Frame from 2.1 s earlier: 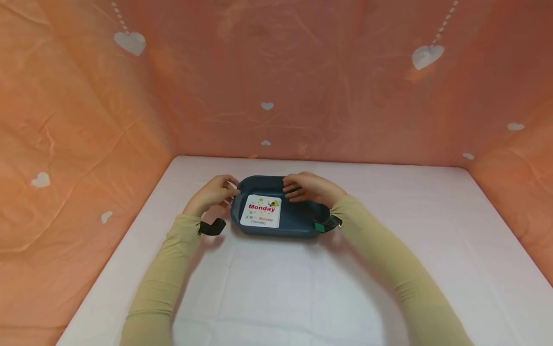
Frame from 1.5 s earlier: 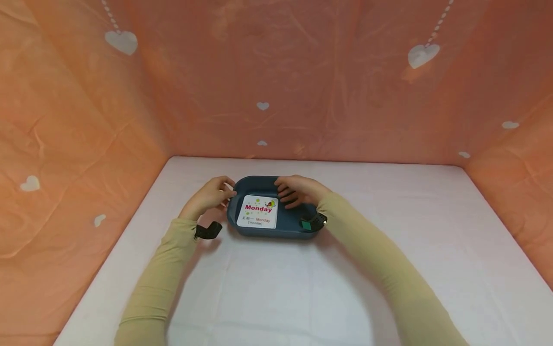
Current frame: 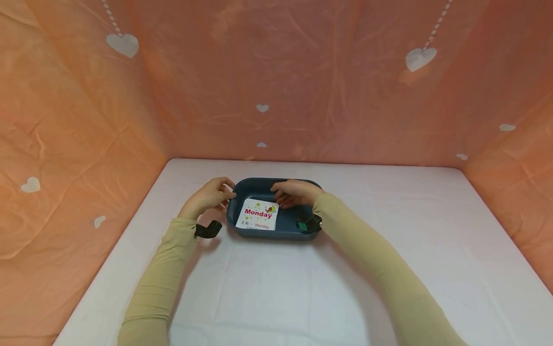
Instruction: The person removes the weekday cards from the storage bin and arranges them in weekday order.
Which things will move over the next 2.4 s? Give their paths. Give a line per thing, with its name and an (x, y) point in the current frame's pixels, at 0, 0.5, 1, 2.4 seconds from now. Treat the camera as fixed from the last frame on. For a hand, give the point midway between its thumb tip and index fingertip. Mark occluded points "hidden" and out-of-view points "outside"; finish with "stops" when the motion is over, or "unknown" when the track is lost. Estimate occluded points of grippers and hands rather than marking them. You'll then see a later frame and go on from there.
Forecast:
white Monday card: (257, 215) (258, 216) (259, 213) (265, 206)

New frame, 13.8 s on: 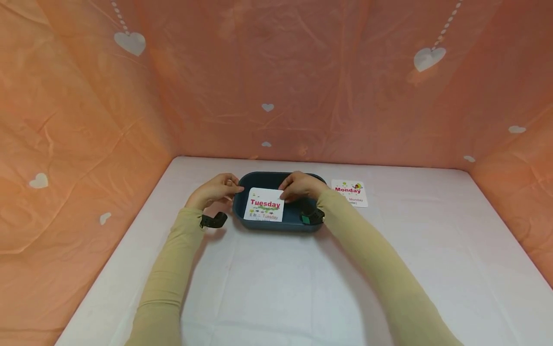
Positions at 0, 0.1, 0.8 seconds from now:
white Tuesday card: (264, 206) (265, 204) (273, 192)
right hand: (276, 196) (276, 194) (284, 182)

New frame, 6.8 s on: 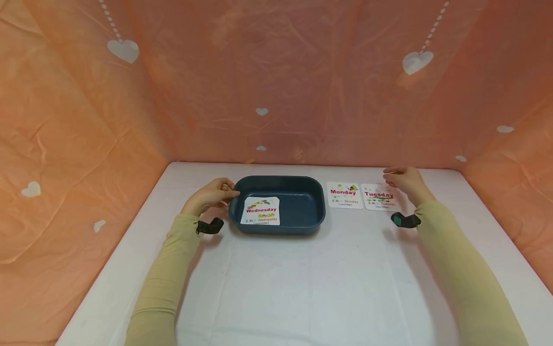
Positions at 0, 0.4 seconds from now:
right hand: (381, 174) (359, 168)

